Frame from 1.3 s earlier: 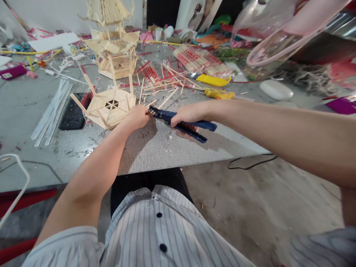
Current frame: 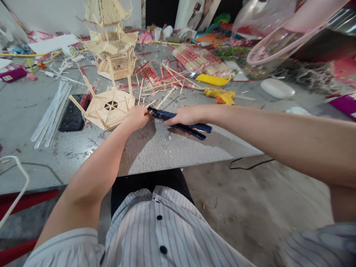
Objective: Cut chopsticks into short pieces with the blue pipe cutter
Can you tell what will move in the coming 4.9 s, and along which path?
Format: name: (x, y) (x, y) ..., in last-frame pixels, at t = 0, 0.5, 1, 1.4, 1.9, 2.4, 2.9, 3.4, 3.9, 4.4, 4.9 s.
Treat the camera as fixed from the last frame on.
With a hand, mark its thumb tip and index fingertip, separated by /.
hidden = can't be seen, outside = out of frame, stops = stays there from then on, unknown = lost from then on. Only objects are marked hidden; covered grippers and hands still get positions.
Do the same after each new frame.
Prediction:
blue pipe cutter: (176, 121) (173, 121) (173, 122) (172, 122) (172, 121) (170, 120) (169, 121) (171, 119) (169, 120) (169, 120) (173, 117)
long wooden chopstick: (164, 99) (162, 98) (163, 97) (162, 97) (162, 97) (159, 98) (158, 97) (158, 98) (157, 97) (157, 95) (160, 95)
left hand: (149, 116)/(147, 122) (148, 114)/(147, 119) (148, 114)/(147, 119) (148, 114)/(147, 118) (148, 113)/(146, 118) (147, 112)/(145, 117) (146, 113)/(145, 117) (147, 112)/(144, 117) (147, 112)/(144, 116) (146, 113)/(145, 117) (148, 107)/(146, 115)
right hand: (163, 125)/(177, 130) (163, 107)/(175, 127) (163, 109)/(179, 130) (162, 109)/(177, 130) (162, 106)/(170, 125) (161, 106)/(173, 128) (161, 106)/(173, 129) (161, 105)/(169, 126) (159, 106)/(173, 127) (160, 107)/(174, 129) (167, 100)/(173, 124)

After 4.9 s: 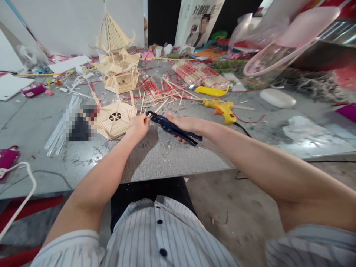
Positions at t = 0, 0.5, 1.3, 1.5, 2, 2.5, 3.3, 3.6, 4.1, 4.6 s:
blue pipe cutter: (171, 128) (163, 98) (161, 109) (161, 109) (161, 109) (160, 110) (158, 112) (159, 113) (161, 112) (162, 110)
long wooden chopstick: (159, 108) (169, 69) (171, 71) (170, 71) (174, 71) (172, 71) (157, 85) (155, 90) (160, 80) (173, 75)
left hand: (148, 119)/(147, 125) (148, 117)/(147, 125) (150, 108)/(150, 110) (150, 109)/(149, 113) (152, 109)/(151, 115) (151, 112)/(150, 115) (148, 112)/(149, 117) (148, 112)/(148, 120) (150, 115)/(150, 120) (153, 112)/(152, 121)
right hand: (165, 113)/(172, 134) (160, 109)/(170, 113) (166, 118)/(168, 111) (165, 119)/(167, 111) (165, 119)/(165, 109) (166, 120)/(165, 109) (162, 120)/(169, 124) (162, 125)/(171, 127) (166, 123)/(167, 113) (171, 124)/(162, 108)

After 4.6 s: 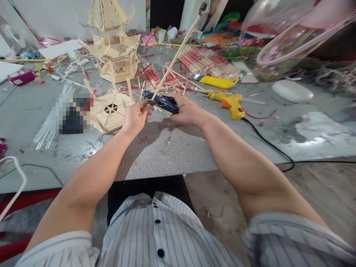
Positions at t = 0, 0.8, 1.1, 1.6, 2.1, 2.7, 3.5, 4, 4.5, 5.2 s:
blue pipe cutter: (162, 102) (163, 104) (162, 104) (162, 104) (162, 105) (171, 116) (173, 123) (172, 124) (178, 116) (182, 87)
long wooden chopstick: (176, 58) (170, 58) (173, 63) (173, 65) (173, 65) (158, 88) (157, 100) (158, 101) stops
left hand: (151, 104)/(150, 114) (154, 103)/(152, 115) (154, 103)/(150, 115) (152, 104)/(149, 116) (151, 106)/(149, 116) (153, 111)/(151, 120) (151, 118)/(148, 123) (151, 120)/(147, 122) (149, 119)/(146, 121) (157, 114)/(154, 110)
right hand: (171, 117)/(162, 99) (173, 117)/(163, 101) (172, 117)/(163, 102) (172, 116)/(165, 104) (173, 116)/(166, 106) (161, 113)/(179, 127) (158, 112)/(180, 132) (159, 113)/(178, 133) (176, 98)/(175, 124) (196, 77)/(167, 96)

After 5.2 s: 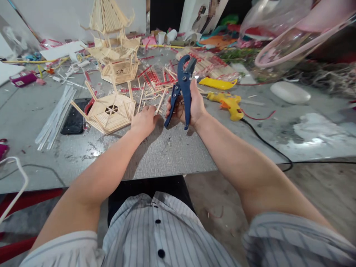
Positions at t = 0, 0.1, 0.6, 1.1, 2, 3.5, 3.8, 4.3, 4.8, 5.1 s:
blue pipe cutter: (182, 89) (181, 89) (184, 87) (182, 85) (181, 88) (181, 88) (181, 89) (180, 89) (180, 87) (192, 102)
long wooden chopstick: (161, 101) (161, 101) (164, 98) (164, 104) (162, 111) (164, 111) (164, 112) (163, 111) (158, 89) (149, 86)
left hand: (157, 115)/(154, 111) (159, 115)/(154, 112) (152, 110)/(150, 113) (153, 110)/(151, 115) (150, 119)/(148, 116) (161, 117)/(161, 120) (162, 118)/(162, 122) (163, 118)/(160, 122) (151, 109)/(151, 112) (146, 109)/(147, 113)
right hand: (196, 79)/(167, 97) (195, 79)/(167, 98) (197, 76)/(168, 101) (180, 89)/(171, 96) (180, 91)/(170, 100) (181, 87)/(164, 109) (182, 87)/(165, 104) (183, 92)/(171, 104) (176, 96)/(165, 105) (183, 111)/(187, 113)

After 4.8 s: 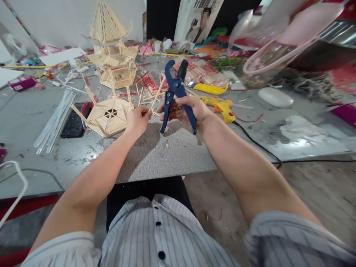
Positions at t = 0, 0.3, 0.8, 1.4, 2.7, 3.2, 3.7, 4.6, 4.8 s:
blue pipe cutter: (177, 93) (188, 106) (178, 129) (175, 130) (175, 130) (176, 130) (172, 130) stops
long wooden chopstick: (157, 94) (152, 91) (158, 106) (162, 110) (159, 110) (159, 111) (158, 110) (159, 110) (161, 108)
short chopstick piece: (155, 113) (152, 113) (147, 113) (148, 112) (147, 114) (147, 114) (147, 114) hidden hidden
left hand: (151, 113)/(150, 115) (145, 112)/(146, 116) (149, 122)/(147, 126) (152, 125)/(148, 129) (151, 128)/(151, 129) (152, 128)/(150, 129) (151, 126)/(149, 129) (144, 121)/(144, 123) (142, 120)/(142, 117)
right hand: (174, 101)/(164, 109) (180, 114)/(184, 117) (171, 136)/(177, 137) (167, 137)/(174, 140) (168, 135)/(176, 136) (169, 135)/(175, 136) (156, 129)/(174, 137) (157, 118)/(173, 138) (159, 117)/(172, 136)

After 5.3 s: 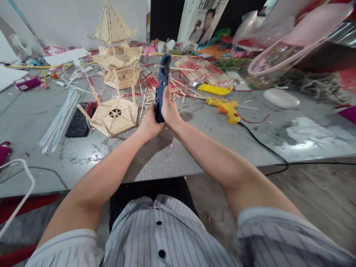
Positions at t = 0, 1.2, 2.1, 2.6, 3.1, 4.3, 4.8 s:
blue pipe cutter: (162, 88) (160, 98) stops
long wooden chopstick: (181, 69) (188, 87) (188, 88) (188, 89) (188, 88) (189, 84) (187, 88)
left hand: (165, 124)/(160, 104) (151, 120)/(148, 120) (152, 118)/(147, 119) (152, 119)/(148, 119) (152, 119)/(148, 120) (155, 119)/(153, 109) (154, 118)/(150, 118)
right hand: (151, 97)/(151, 109) (172, 90)/(174, 99) (173, 91)/(176, 97) (173, 91)/(175, 98) (174, 92)/(173, 96) (181, 82)/(176, 93) (175, 91)/(174, 94)

